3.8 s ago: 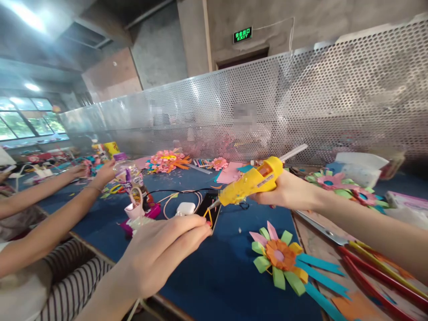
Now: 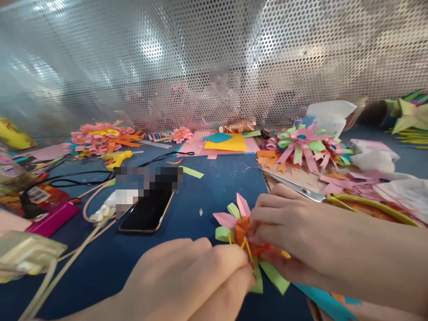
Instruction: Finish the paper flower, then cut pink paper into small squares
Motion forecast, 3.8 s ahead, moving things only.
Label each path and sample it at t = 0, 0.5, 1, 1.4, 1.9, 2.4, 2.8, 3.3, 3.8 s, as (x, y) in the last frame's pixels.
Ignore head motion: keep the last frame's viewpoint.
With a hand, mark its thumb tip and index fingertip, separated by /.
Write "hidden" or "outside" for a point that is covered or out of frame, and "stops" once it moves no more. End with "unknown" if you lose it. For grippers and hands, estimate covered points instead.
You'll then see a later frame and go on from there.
small yellow paper loop petal: (247, 249) (248, 261) (260, 275) (264, 275) (263, 273) (261, 265) (260, 261) (261, 259) (261, 263)
left hand: (247, 287)/(251, 278) (241, 291)/(249, 283) (247, 288)/(260, 281) (259, 291)/(265, 287) (259, 281)/(260, 284) (259, 281)/(263, 278) (260, 279)/(264, 276) (255, 266)/(263, 269) (259, 278)/(262, 266)
right hand: (255, 256)/(265, 257) (265, 257)/(271, 263) (260, 253)/(269, 258) (259, 256)/(260, 253) (259, 248)/(262, 253) (260, 247)/(265, 253) (260, 246)/(265, 255) (258, 251)/(263, 256) (275, 243)/(279, 261)

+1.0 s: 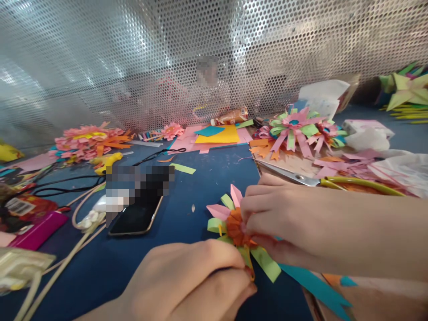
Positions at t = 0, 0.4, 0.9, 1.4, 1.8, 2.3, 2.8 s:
small yellow paper loop petal: (251, 270) (255, 269) (254, 267) (252, 259) (252, 255) (253, 253) (253, 257)
left hand: (237, 285)/(251, 275) (249, 288)/(256, 281) (249, 276)/(252, 279) (250, 276)/(255, 271) (251, 274)/(256, 270) (246, 260)/(255, 262) (251, 272)/(253, 259)
right hand: (252, 246)/(263, 249) (251, 249)/(253, 246) (251, 241)/(255, 246) (252, 240)/(258, 245) (253, 239)/(259, 247) (251, 244)/(257, 248) (267, 235)/(272, 252)

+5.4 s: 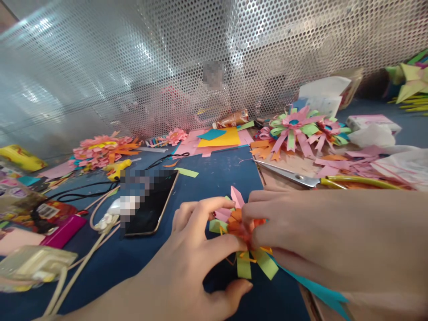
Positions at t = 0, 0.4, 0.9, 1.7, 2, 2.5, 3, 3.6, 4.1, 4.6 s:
paper flower with orange center and blue ribbons: (245, 227) (238, 219) (233, 221) (240, 243) (238, 244) (239, 244) (239, 249) (240, 251) stops
left hand: (238, 276)/(246, 246) (202, 242)/(228, 232) (191, 205)/(210, 195) (201, 236)/(235, 253) (200, 236)/(232, 255) (202, 240)/(234, 252) (195, 246)/(233, 258) (180, 221)/(200, 229) (201, 227)/(200, 234) (209, 233)/(210, 238)
right hand: (250, 241)/(250, 262) (266, 192)/(264, 200) (277, 209)/(252, 209) (280, 239)/(255, 242) (288, 243)/(252, 244) (287, 246)/(259, 252) (290, 245)/(256, 245) (291, 254)/(254, 264) (287, 260)/(254, 263) (286, 257)/(257, 265)

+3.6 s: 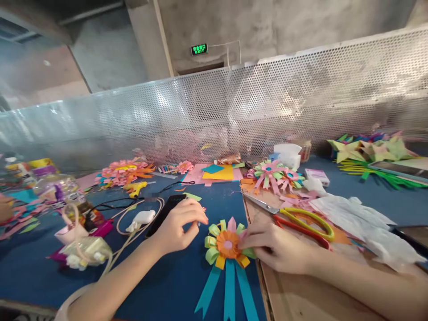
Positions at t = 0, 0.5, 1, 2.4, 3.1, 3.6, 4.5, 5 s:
left hand: (197, 222)/(208, 227) (207, 229)/(206, 234) (211, 233)/(211, 237) (211, 243)/(216, 245) (210, 237)/(216, 236) (211, 232)/(215, 233) (212, 229)/(217, 230) (211, 233)/(217, 233)

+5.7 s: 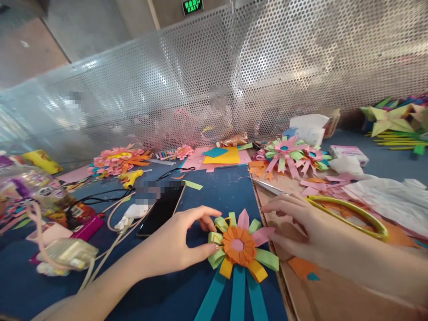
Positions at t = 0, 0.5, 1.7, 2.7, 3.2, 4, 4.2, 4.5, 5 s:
paper flower with orange center and blue ribbons: (237, 245) (235, 237) (237, 225) (236, 227) (236, 227) (238, 224) (236, 229) (233, 229) (242, 209)
left hand: (214, 246)/(221, 217) (211, 234)/(218, 205) (213, 213)/(209, 205) (210, 223)/(211, 222) (210, 224)/(212, 226) (226, 236)/(213, 193) (221, 229)/(209, 187) (218, 225)/(211, 188) (229, 205)/(221, 181)
right hand: (269, 233)/(260, 216) (266, 229)/(255, 212) (253, 220)/(245, 216) (251, 224)/(244, 215) (253, 226)/(245, 214) (259, 231)/(254, 217) (257, 243)/(253, 226) (255, 237)/(248, 219) (264, 210)/(262, 188)

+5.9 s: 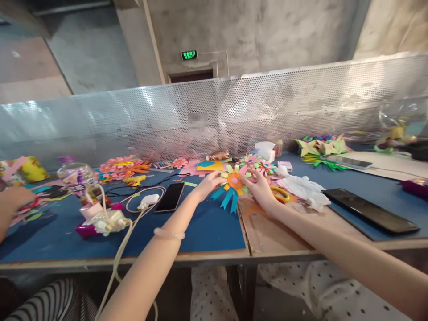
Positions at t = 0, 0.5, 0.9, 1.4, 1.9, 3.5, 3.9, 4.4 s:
paper flower with orange center and blue ribbons: (235, 180) (221, 168) (226, 172) (224, 174) (225, 172) (255, 158) (257, 160) (250, 161)
left hand: (227, 180)/(228, 178) (217, 172)/(216, 168) (219, 173)/(218, 170) (222, 178)/(221, 171) (221, 176)/(219, 169) (220, 178)/(217, 177) (217, 185)/(217, 184) (209, 186)/(209, 186)
right hand: (241, 178)/(245, 171) (239, 167)/(235, 171) (231, 174)/(228, 175) (230, 174)/(227, 177) (231, 173)/(228, 175) (260, 152)/(263, 153) (265, 154)/(273, 155) (214, 175)/(213, 174)

